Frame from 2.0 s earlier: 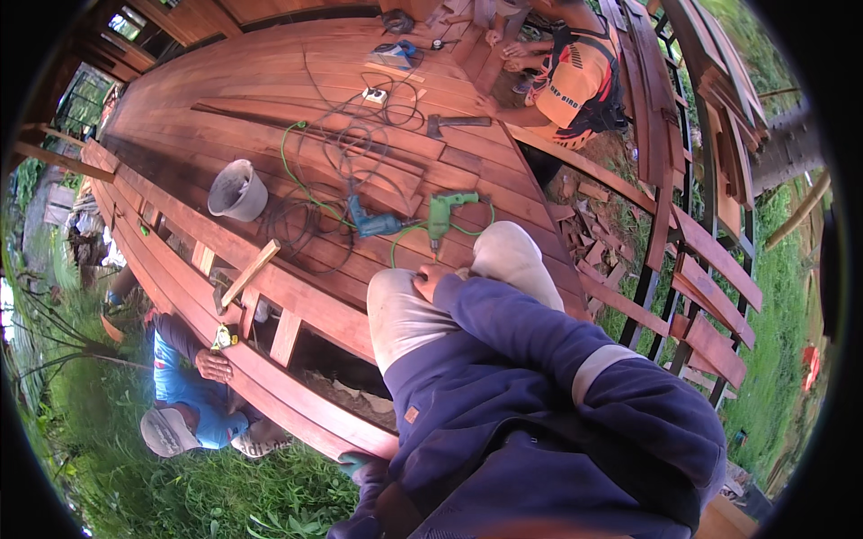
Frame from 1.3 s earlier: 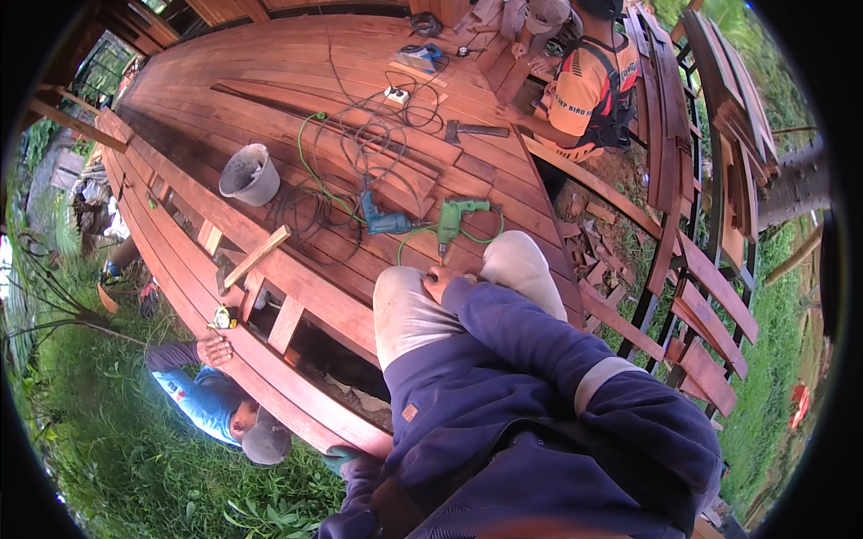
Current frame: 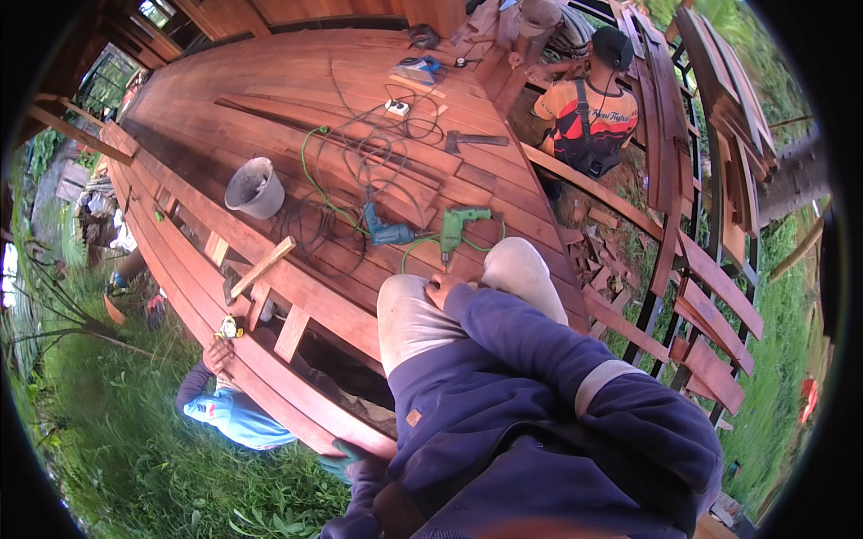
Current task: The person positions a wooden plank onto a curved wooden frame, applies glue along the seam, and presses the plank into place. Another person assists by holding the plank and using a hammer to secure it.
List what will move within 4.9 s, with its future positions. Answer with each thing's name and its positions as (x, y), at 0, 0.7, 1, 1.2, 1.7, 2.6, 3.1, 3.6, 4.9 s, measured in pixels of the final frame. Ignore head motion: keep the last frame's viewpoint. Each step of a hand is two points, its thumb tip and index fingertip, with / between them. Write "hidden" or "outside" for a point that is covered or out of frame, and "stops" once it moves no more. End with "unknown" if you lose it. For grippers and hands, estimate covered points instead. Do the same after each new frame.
left hand: (332, 444)/(320, 453) (345, 436)/(326, 442) (348, 432)/(329, 442) (351, 431)/(332, 439) (355, 431)/(336, 439) (353, 430)/(334, 438) (353, 429)/(334, 437) (347, 436)/(330, 445) (340, 436)/(325, 447)
right hand: (424, 286)/(431, 283) (452, 262)/(453, 260) (424, 230)/(426, 226) (376, 259)/(379, 239) (352, 281)/(365, 252) (349, 281)/(363, 254) (353, 283)/(363, 250) (354, 301)/(363, 269) (342, 310)/(354, 275)

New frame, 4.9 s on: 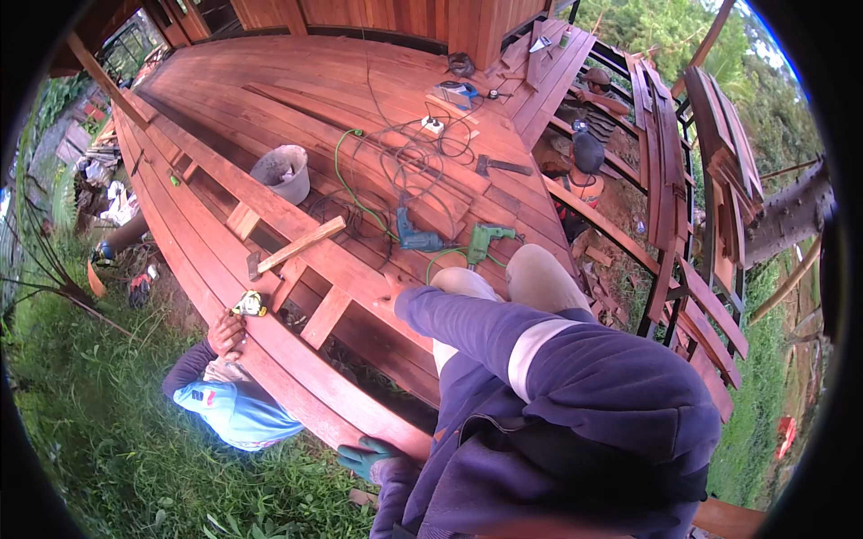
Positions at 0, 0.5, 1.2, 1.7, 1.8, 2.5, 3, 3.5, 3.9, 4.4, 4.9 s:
right hand: (374, 304)/(388, 271) (374, 304)/(387, 269) (376, 303)/(389, 271) (375, 304)/(389, 270) (375, 303)/(389, 271) (375, 304)/(389, 270) (375, 303)/(389, 271) (376, 305)/(389, 271) (411, 316)/(405, 286) (423, 314)/(424, 298) (420, 305)/(423, 294)

